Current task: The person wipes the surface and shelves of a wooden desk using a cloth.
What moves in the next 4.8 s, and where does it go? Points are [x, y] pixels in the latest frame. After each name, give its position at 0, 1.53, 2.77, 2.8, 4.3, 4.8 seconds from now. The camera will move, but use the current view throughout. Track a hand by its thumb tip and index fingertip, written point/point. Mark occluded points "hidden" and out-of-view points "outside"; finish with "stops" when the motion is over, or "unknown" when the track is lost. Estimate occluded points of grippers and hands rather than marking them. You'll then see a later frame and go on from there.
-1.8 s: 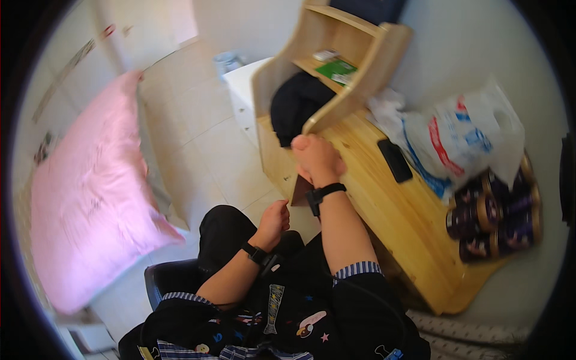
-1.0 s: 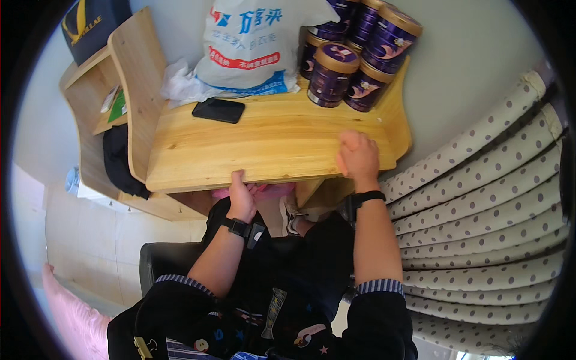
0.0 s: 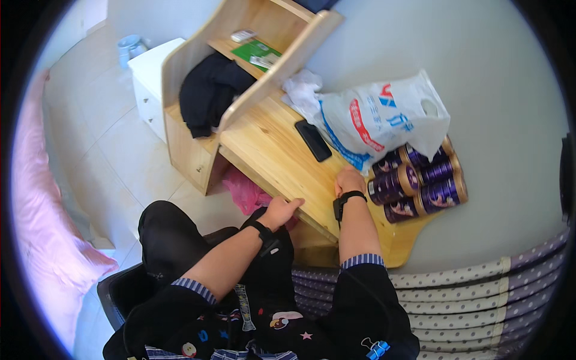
peach-colored cloth: [339, 183] [359, 223] [316, 207] [315, 210] [209, 187] [210, 182]
wooden sliding keyboard tray: [279, 200] [279, 200] [273, 196] [271, 196] [252, 222] [249, 216]
left hand: [301, 197]/[299, 196] [303, 195]/[305, 193] [251, 170]/[254, 178] [250, 173]/[253, 181] [225, 196]/[229, 206] [226, 199]/[228, 208]
right hand: [341, 191]/[343, 181] [359, 206]/[359, 208] [311, 201]/[321, 194] [309, 206]/[319, 197] [188, 174]/[196, 170] [191, 171]/[199, 159]

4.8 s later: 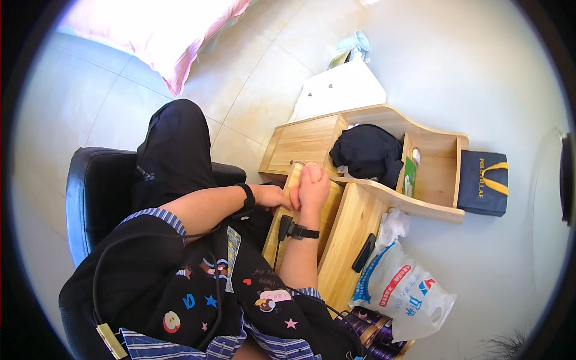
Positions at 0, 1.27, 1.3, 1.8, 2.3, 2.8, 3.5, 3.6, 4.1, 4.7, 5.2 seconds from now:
peach-colored cloth: [301, 186] [272, 304] [270, 304] [245, 302] [236, 293] [255, 271] [283, 192] [284, 191] [284, 185] [294, 241] [263, 305]
wooden sliding keyboard tray: [290, 236] [301, 242] stops
left hand: [292, 207]/[281, 210] [270, 254]/[256, 254] [264, 266]/[251, 262] [231, 279]/[230, 276] [239, 283]/[241, 284] [266, 251]/[274, 249] [255, 175]/[249, 175] [252, 170]/[245, 170] [254, 184]/[246, 184] [253, 244]/[243, 249] [254, 270]/[245, 277]
right hand: [307, 166]/[317, 168] [281, 298]/[287, 301] [277, 300]/[284, 304] [248, 297]/[259, 309] [244, 291]/[245, 300] [269, 259]/[268, 268] [300, 162]/[302, 176] [299, 161]/[301, 173] [295, 161]/[300, 171] [302, 233]/[314, 236] [272, 303]/[280, 312]

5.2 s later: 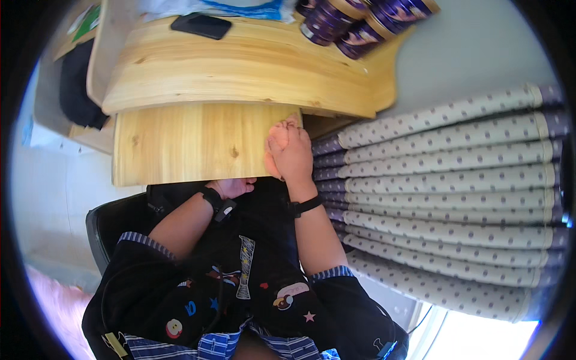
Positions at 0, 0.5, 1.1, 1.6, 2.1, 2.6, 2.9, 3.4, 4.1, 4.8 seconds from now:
peach-colored cloth: [275, 147] [283, 171] [146, 186] [122, 155] [146, 133] [196, 118] [142, 92] [160, 95] [136, 73] [129, 83]
wooden sliding keyboard tray: [207, 144] [207, 144] [207, 144] [207, 144] [183, 131] [195, 105] [184, 102] [207, 108] stops
left hand: [241, 153]/[250, 162] [260, 169]/[259, 179] [190, 168]/[195, 170] [162, 159]/[163, 156] [164, 132]/[173, 135] [168, 102]/[174, 109] [166, 99]/[168, 108] [112, 48]/[105, 59] [124, 35]/[123, 52] [123, 41]/[123, 53]
right hand: [273, 136]/[288, 122] [278, 160]/[294, 146] [158, 175]/[164, 159] [124, 140]/[130, 127] [148, 120]/[149, 109] [218, 98]/[211, 85] [144, 83]/[146, 72] [175, 94]/[176, 64] [143, 73]/[143, 56] [136, 80]/[134, 64]

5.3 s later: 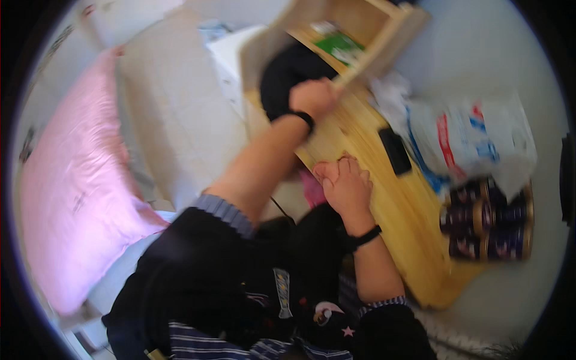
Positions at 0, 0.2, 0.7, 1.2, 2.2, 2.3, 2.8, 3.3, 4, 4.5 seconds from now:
peach-colored cloth: [326, 173] [404, 257] [335, 157] [425, 281] [420, 265] [405, 232] [348, 169] stops
left hand: [342, 86]/[322, 93] [337, 82]/[319, 87] [341, 84]/[323, 86] [331, 77]/[310, 82] [334, 100]/[328, 90] [398, 155]/[397, 133] outside outside outside outside
right hand: [337, 173]/[347, 168] [401, 258]/[400, 253] [327, 150]/[329, 150] [424, 280]/[421, 277] [427, 247]/[430, 248] [406, 215]/[412, 215] [396, 153]/[414, 149] [386, 151]/[402, 141] [399, 157]/[397, 162] [401, 137]/[405, 153]

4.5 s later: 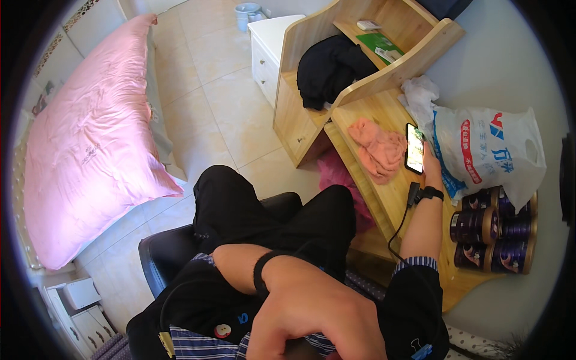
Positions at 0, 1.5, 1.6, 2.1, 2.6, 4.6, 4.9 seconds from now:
left hand: outside outside outside outside/[307, 359] outside/[303, 359] [367, 304]/[388, 334] [402, 292]/[414, 322]
right hand: [424, 139]/[425, 157] [426, 155]/[421, 163] [427, 155]/[422, 164] [422, 154]/[424, 164] [430, 156]/[428, 163] [433, 149]/[430, 158] [421, 158]/[419, 162]

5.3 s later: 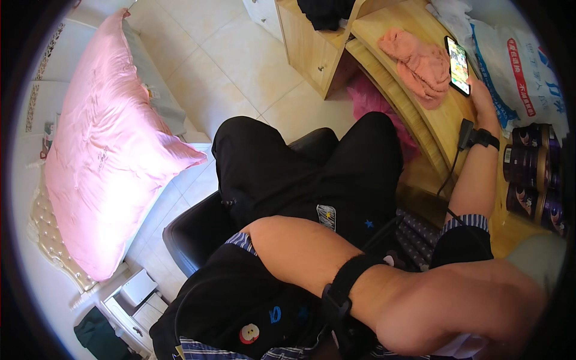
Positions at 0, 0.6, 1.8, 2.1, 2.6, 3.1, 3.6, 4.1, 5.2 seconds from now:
peach-colored cloth: [418, 67] [418, 67] [418, 67] [418, 67] [419, 79] [412, 62] [451, 124] [453, 126] [444, 114]
left hand: [515, 321]/[502, 344] [530, 297]/[517, 322] outside/[420, 324] [455, 347]/[409, 306] [507, 259]/[441, 255] [477, 71]/[433, 125] [467, 123]/[460, 107] [452, 125]/[449, 115] [442, 124]/[442, 101]
right hand: [467, 73]/[465, 82] [455, 52]/[467, 72] [469, 58]/[466, 71] [433, 66]/[454, 61] [416, 84]/[428, 67] [365, 37]/[377, 24] [447, 111]/[444, 101] [464, 99]/[462, 85] [465, 88]/[465, 81]

